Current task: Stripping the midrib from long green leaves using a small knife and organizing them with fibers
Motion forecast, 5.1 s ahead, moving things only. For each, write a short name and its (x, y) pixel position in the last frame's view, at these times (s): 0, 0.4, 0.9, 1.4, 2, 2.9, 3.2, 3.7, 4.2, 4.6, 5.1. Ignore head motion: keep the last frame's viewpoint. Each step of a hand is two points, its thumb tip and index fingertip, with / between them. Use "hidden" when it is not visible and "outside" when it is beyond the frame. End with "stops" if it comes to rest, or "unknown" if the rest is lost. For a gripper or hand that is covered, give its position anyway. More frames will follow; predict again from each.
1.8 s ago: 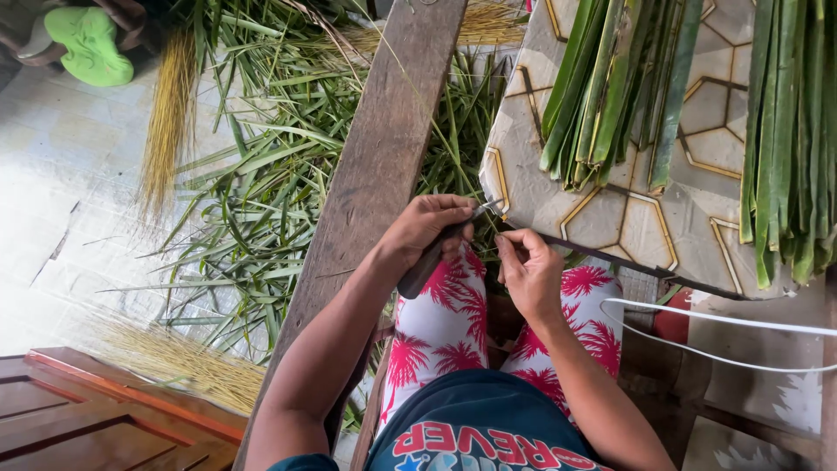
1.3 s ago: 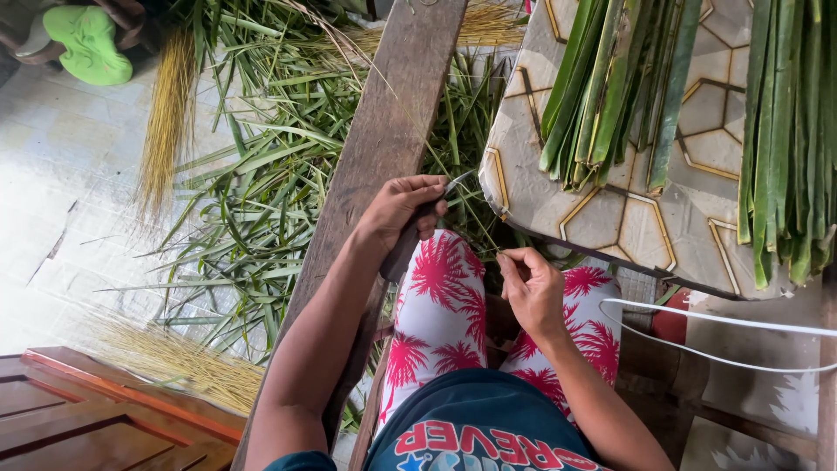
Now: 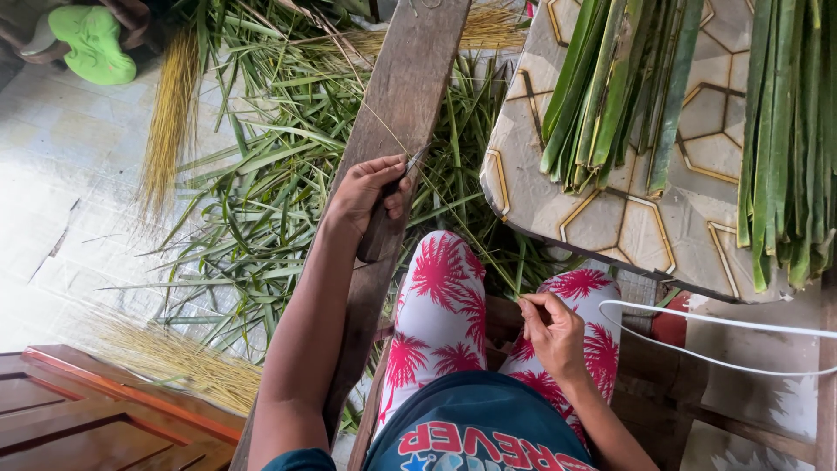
small knife with dark wooden handle: (388, 203) (368, 193) (439, 245) (442, 245) (416, 223) (377, 201) (364, 188) (436, 244) (442, 247) (421, 234) (390, 217)
thin leaf midrib: (413, 160) (414, 170) (468, 153) (471, 154) (451, 164) (422, 177) (425, 172) (464, 152) (463, 157) (449, 167) (426, 169)
left hand: (401, 165)/(406, 158) (371, 150)/(375, 137) (464, 216)/(478, 204) (470, 219)/(480, 209) (436, 184)/(445, 172) (385, 156)/(393, 142) (363, 145)/(367, 125) (462, 215)/(476, 202) (468, 222)/(476, 217) (447, 201)/(453, 194) (408, 172)/(413, 164)
right hand: (524, 304)/(520, 302) (521, 304)/(517, 310) (505, 227)/(501, 234) (499, 220)/(496, 227) (488, 244)/(483, 250) (516, 295)/(511, 302) (522, 299)/(517, 304) (504, 235)/(500, 242) (496, 228)/(494, 236) (492, 241)/(490, 248) (503, 276)/(502, 282)

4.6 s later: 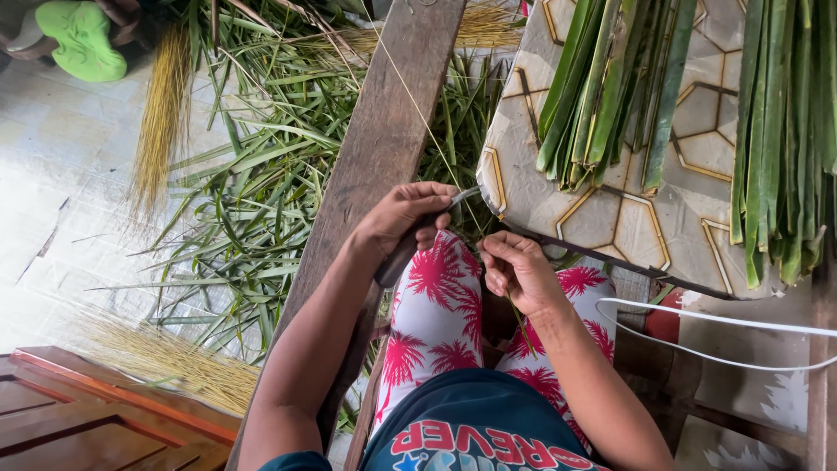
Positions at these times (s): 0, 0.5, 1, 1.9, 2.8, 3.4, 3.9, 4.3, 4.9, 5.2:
small knife with dark wooden handle: (418, 232) (388, 215) (396, 216) (445, 248) (445, 250) (420, 232) (388, 214) (368, 200) (419, 240) (453, 265)
thin leaf midrib: (447, 165) (424, 167) (439, 152) (468, 130) (455, 134) (440, 147) (411, 155) (405, 166) (448, 149) (453, 139)
left hand: (444, 199)/(450, 192) (406, 170)/(411, 162) (414, 173)/(423, 158) (471, 217)/(482, 208) (474, 222)/(481, 217) (445, 198)/(452, 190) (403, 171)/(409, 161) (377, 157)/(382, 147) (446, 200)/(456, 187) (481, 239)/(492, 232)
right hand: (489, 239)/(487, 246) (500, 274)/(499, 280) (505, 261)/(502, 266) (502, 228)/(498, 231) (496, 230)/(494, 236) (492, 244)/(487, 247) (507, 274)/(501, 278) (517, 293)/(514, 297) (519, 273)/(514, 277) (506, 249)/(501, 251)

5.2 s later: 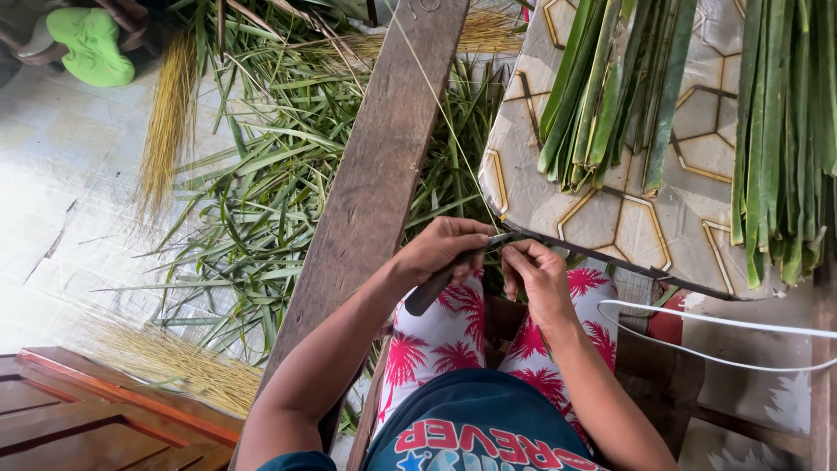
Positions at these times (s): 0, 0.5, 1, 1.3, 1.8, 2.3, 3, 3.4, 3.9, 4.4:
small knife with dark wooden handle: (454, 266) (433, 245) (422, 229) (432, 246) (453, 260) (447, 257) (407, 220) (398, 215) (445, 261) (409, 220)
thin leaf midrib: (455, 141) (435, 143) (427, 149) (444, 136) (467, 127) (465, 136) (416, 140) (428, 140) (454, 134) (415, 138)
left hand: (482, 240)/(493, 233) (460, 212)/(468, 207) (437, 187)/(443, 182) (458, 209)/(466, 201) (479, 228)/(487, 217) (475, 222)/(483, 216) (421, 177)/(427, 169) (404, 166)/(410, 153) (475, 229)/(482, 222) (417, 178)/(423, 168)
right hand: (507, 250)/(502, 253) (504, 261)/(498, 264) (505, 278)/(501, 283) (505, 254)/(499, 259) (501, 226)/(498, 231) (499, 226)/(495, 233) (490, 265)/(485, 270) (497, 261)/(491, 265) (499, 231)/(495, 237) (491, 255)/(487, 260)

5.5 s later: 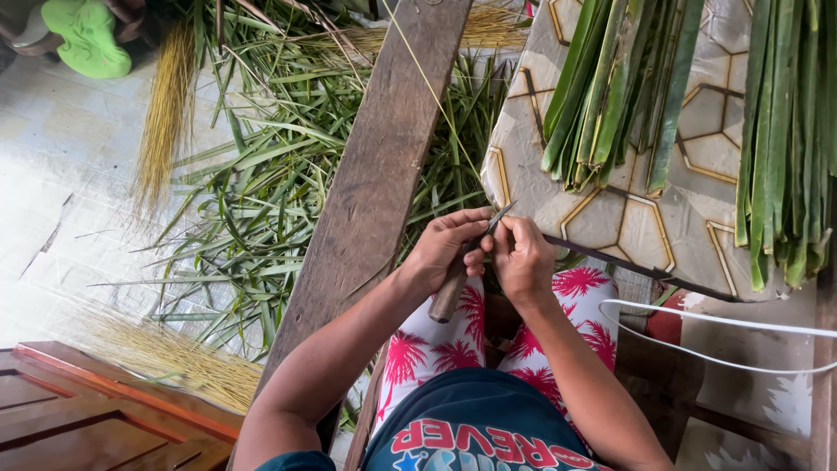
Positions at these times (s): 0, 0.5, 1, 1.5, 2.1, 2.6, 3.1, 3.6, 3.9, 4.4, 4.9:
small knife with dark wooden handle: (462, 259) (455, 254) (420, 220) (389, 199) (453, 257) (423, 233) (417, 231) (444, 256) (434, 245) (403, 219) (365, 185)
thin leaf midrib: (447, 120) (444, 123) (415, 128) (400, 146) (439, 123) (420, 130) (423, 126) (438, 128) (437, 133) (415, 143) (442, 157)
left hand: (484, 223)/(490, 211) (477, 216)/(482, 210) (432, 180)/(435, 175) (392, 157)/(394, 150) (477, 226)/(487, 215) (442, 194)/(450, 185) (437, 190)/(445, 176) (472, 225)/(482, 219) (460, 215)/(468, 209) (419, 181)/(427, 172) (350, 147)/(350, 134)
right hand: (497, 222)/(500, 228) (495, 225)/(494, 229) (489, 244)/(489, 249) (498, 265)/(496, 268) (500, 225)/(500, 228) (496, 245)/(495, 249) (500, 248)/(492, 258) (495, 236)/(491, 245) (497, 249)/(493, 257) (503, 281)/(498, 286) (531, 296)/(524, 299)

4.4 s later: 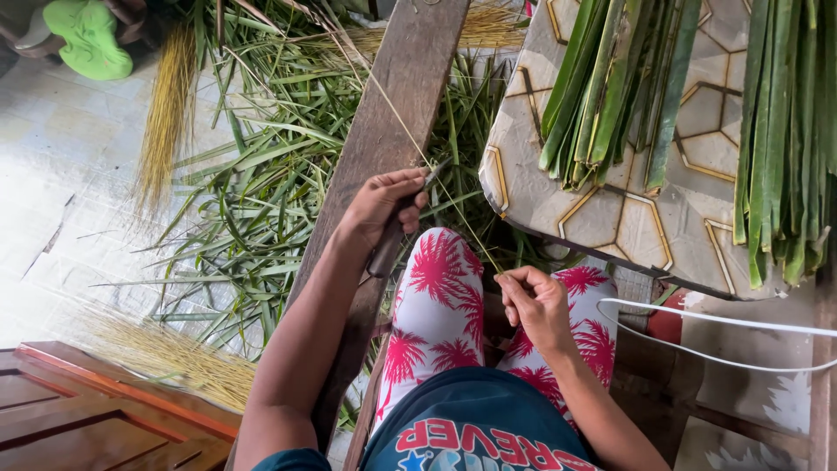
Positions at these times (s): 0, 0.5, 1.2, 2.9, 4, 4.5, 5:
small knife with dark wooden handle: (402, 217) (364, 184) (419, 240) (440, 267) (501, 249) (458, 224) (447, 232)
thin leaf midrib: (413, 141) (440, 156) (422, 148) (513, 75) (767, 167) (720, 359) (695, 463)
left hand: (418, 180)/(425, 170) (349, 146)/(348, 133) (430, 215)/(437, 176) (483, 242)/(482, 239) (540, 228)/(550, 220) (476, 204)/(489, 179) (458, 204)/(474, 191)
right hand: (502, 278)/(497, 283) (531, 293)/(524, 297) (493, 269)/(494, 269) outside/(836, 206) (625, 208)/(605, 203) unknown

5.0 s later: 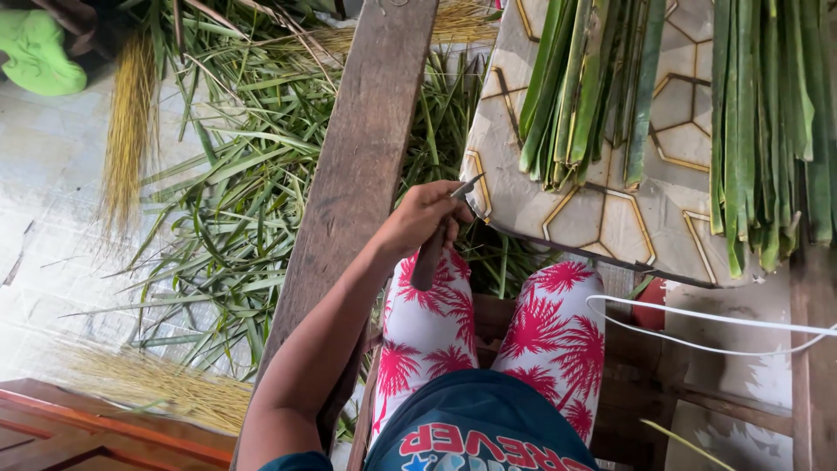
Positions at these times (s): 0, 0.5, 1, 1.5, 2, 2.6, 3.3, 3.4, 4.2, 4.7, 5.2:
small knife with dark wooden handle: (439, 229) (431, 232) (423, 221) (431, 235) (434, 246) (431, 246) (409, 235) (405, 234) (396, 230) (382, 225) (417, 237)
thin leaf midrib: (687, 445) (511, 312) (499, 233) (473, 226) (497, 267) (497, 270) (479, 266) (477, 266) (471, 260) (473, 258) (485, 240)
left hand: (450, 201)/(465, 187) (446, 201)/(459, 196) (432, 184)/(443, 174) (448, 203)/(458, 192) (455, 216)/(465, 209) (454, 216)/(462, 209) (430, 203)/(436, 199) (427, 202)/(432, 197) (421, 194)/(424, 187) (402, 189)/(410, 173) (435, 203)/(445, 184)
right hand: (805, 426)/(792, 411) (543, 353)/(528, 354) (502, 247)/(494, 241) (480, 234)/(471, 232) (477, 223)/(467, 225) (476, 225)/(466, 229) (466, 240)/(458, 245) (464, 244)/(455, 247) (464, 250)/(455, 253) (475, 242)/(463, 247) (479, 215)/(467, 217)

